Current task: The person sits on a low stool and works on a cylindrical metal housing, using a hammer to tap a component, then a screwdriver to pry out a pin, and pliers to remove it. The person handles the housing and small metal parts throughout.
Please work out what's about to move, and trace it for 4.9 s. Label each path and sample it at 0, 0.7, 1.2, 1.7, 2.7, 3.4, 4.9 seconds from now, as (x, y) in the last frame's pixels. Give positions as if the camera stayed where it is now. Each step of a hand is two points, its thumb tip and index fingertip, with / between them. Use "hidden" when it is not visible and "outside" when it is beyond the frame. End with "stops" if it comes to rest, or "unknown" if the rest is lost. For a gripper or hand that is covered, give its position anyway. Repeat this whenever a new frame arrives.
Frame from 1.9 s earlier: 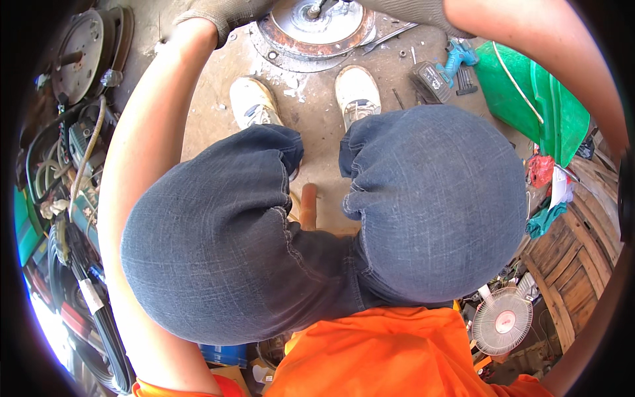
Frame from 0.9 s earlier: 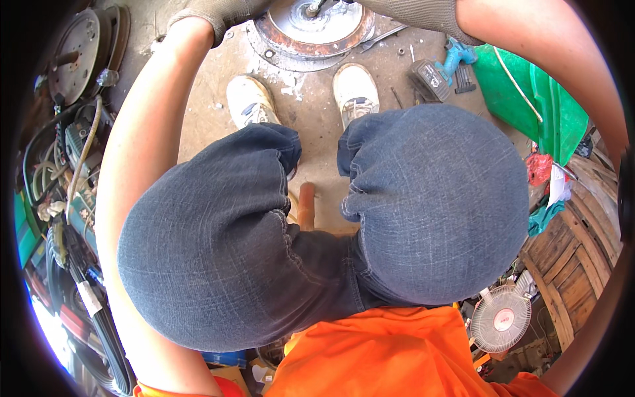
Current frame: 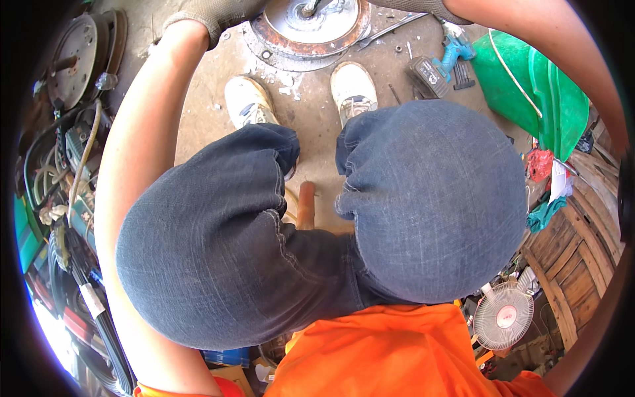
rusty cylindrical metal housing: (308, 20) (309, 18) (305, 20) (296, 16) (289, 28) (288, 34) (292, 30)
green-handled long-nose pliers: (314, 4) (320, 1) (331, 2) outside (358, 15) (370, 8) outside
small white metal disc: hidden hidden (359, 23) (359, 23) (359, 23) (364, 15) outside
left hand: outside outside outside outside (253, 16)/outside (253, 28)/outside (264, 39)/outside
right hand: outside outside outside (440, 24)/(428, 7) (348, 47)/(364, 31) (344, 34)/(369, 23) (321, 0)/outside

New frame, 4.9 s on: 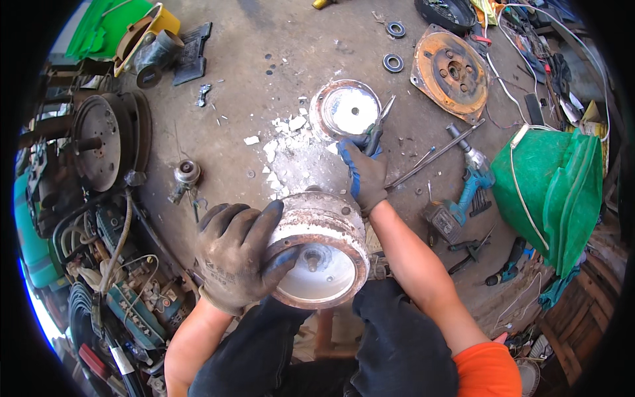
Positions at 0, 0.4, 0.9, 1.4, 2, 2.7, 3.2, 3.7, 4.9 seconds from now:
rusty cylindrical metal housing: (314, 250) (310, 247) (312, 241) (314, 244) (312, 250) (310, 244) (313, 235) (316, 234) (299, 220)
green-handled long-nose pliers: (376, 131) (358, 71) (384, 56) (385, 57) (421, 191) (414, 232) stops
small white metal disc: (354, 110) (348, 58) (350, 35) stops
round flanged metal cover: (345, 111) (343, 64) (345, 53) stops
left hand: (289, 255)/(276, 206) (289, 252)/(274, 204) (290, 248)/(277, 197) (290, 251)/(277, 202) (283, 246)/(270, 201) (280, 240)/(263, 203) (302, 270)/(265, 194) (307, 277)/(268, 194) (260, 223)/(253, 190)
right hand: (344, 146)/(347, 141) (326, 87)/(333, 84) (385, 74)/(395, 72) (400, 80)/(404, 72) (416, 215)/(415, 204) (379, 259)/(370, 208) (389, 238)/(369, 188) (399, 223)/(394, 193) (413, 251)/(423, 237)

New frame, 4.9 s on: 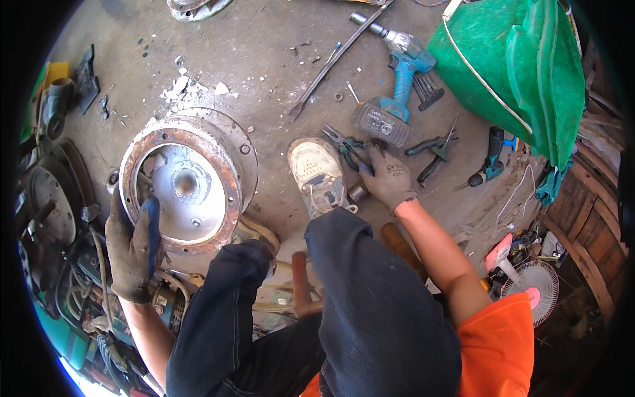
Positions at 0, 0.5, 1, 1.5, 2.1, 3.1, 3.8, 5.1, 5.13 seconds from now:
rusty cylindrical metal housing: (189, 181) (190, 175) (188, 165) (191, 173) (207, 186) (200, 169) (215, 184) (221, 183) (223, 182)
green-handled long-nose pliers: (346, 148) (334, 160) (405, 162) (411, 167) (411, 167) hidden hidden hidden hidden
thin small screwdriver: (332, 54) (332, 54) (332, 54) (334, 61) (336, 68) (208, 208) (226, 231) (243, 214) (242, 218)
left hand: (146, 202)/(137, 173) (150, 193)/(142, 167) (153, 182)/(143, 160) (155, 188)/(143, 162) (173, 205)/(153, 162) (166, 179)/(153, 148) (185, 185)/(163, 147) (187, 179)/(168, 142) (189, 177)/(169, 140)
right hand: (364, 167)/(372, 148) (344, 155)/(346, 144) (392, 166)/(402, 155) (394, 111)/(401, 100) (333, 49)/(343, 42) (263, 183)/(246, 147) (276, 214)/(267, 199) (274, 194)/(276, 172) (272, 195)/(276, 173)

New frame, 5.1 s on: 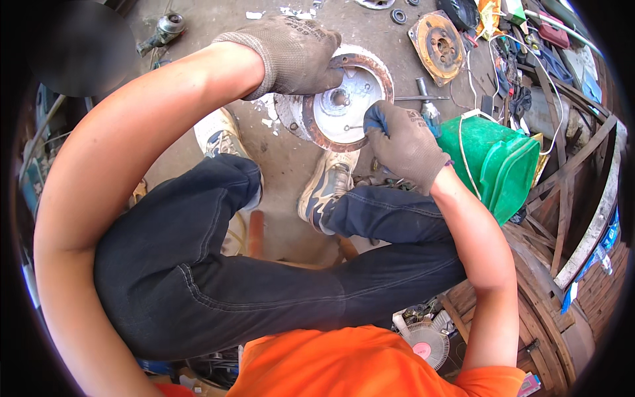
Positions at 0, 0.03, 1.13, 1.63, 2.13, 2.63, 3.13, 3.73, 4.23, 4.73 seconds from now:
rusty cylindrical metal housing: (339, 100) (340, 101) (335, 87) (329, 78) (331, 79) (328, 78) (332, 80) (331, 81) (335, 85) (328, 86)
thin small screwdriver: (357, 127) (355, 129) (380, 82) (372, 84) (357, 87) (356, 87) (353, 74) (351, 71) (353, 84) (354, 89)
left hand: (328, 76)/(321, 43) (329, 76)/(323, 44) (326, 60)/(320, 26) (327, 47)/(310, 22) (327, 48)/(310, 20) (326, 49)/(307, 21) (329, 49)/(312, 23) (328, 51)/(314, 22) (334, 57)/(320, 28) (324, 55)/(312, 23)
right hand: (369, 133)/(374, 123) (368, 132)/(374, 123) (398, 97)/(396, 72) (393, 100)/(393, 86) (375, 101)/(376, 84) (379, 108)/(378, 93) (380, 93)/(371, 71) (379, 85)/(364, 66) (375, 106)/(375, 94) (376, 109)/(377, 95)

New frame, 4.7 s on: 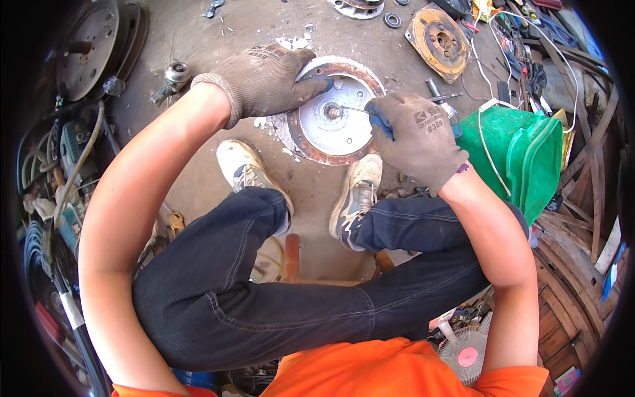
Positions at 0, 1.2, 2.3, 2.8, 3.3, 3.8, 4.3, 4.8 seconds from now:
rusty cylindrical metal housing: (331, 110) (326, 99) (332, 109) (339, 109) (338, 98) (331, 102) (331, 108) (336, 100)
thin small screwdriver: (354, 109) (347, 94) (348, 115) (355, 120) (350, 118) (346, 116) (339, 123) (341, 110)
left hand: (318, 82)/(303, 51) (313, 70)/(300, 49) (326, 75)/(311, 56) (336, 79)/(318, 55) (329, 67)/(307, 52) (323, 71)/(307, 52) (332, 80)/(313, 61) (336, 68)/(312, 51)
right hand: (379, 125)/(379, 111) (371, 110)/(364, 99) (365, 118)/(368, 112) (372, 127)/(368, 117) (358, 124)/(362, 116) (360, 124)/(365, 119) (356, 133)/(362, 127) (359, 117)/(364, 115)

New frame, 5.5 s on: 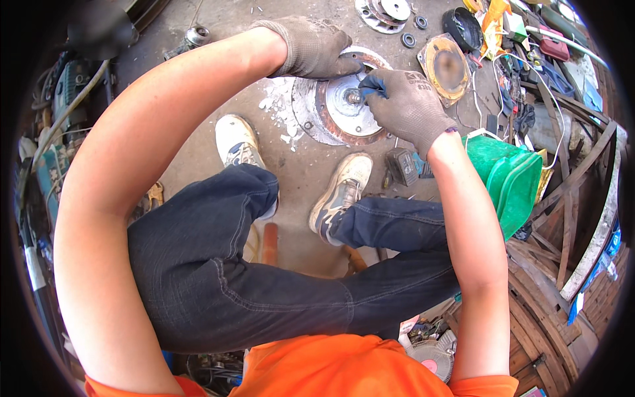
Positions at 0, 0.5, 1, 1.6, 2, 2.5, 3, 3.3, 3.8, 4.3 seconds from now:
thin small screwdriver: (360, 89) (357, 91) (355, 91) (354, 100) (354, 100) (356, 107) (358, 115) (357, 113) (362, 110) (363, 104)
left hand: (359, 68)/(336, 48) (355, 76)/(343, 51) (355, 83)/(342, 59) (355, 75)/(344, 52) (355, 77)/(342, 55) (357, 79)/(342, 55) (354, 71)/(337, 49) stops
right hand: (371, 93)/(372, 82) (372, 95)/(370, 81) (364, 98)/(366, 89) (364, 110)/(367, 104) (366, 105)/(366, 103) (353, 131)/(359, 124) (370, 129)/(372, 118) (367, 124)/(370, 114) (371, 124)/(376, 121) (372, 114)/(378, 109)

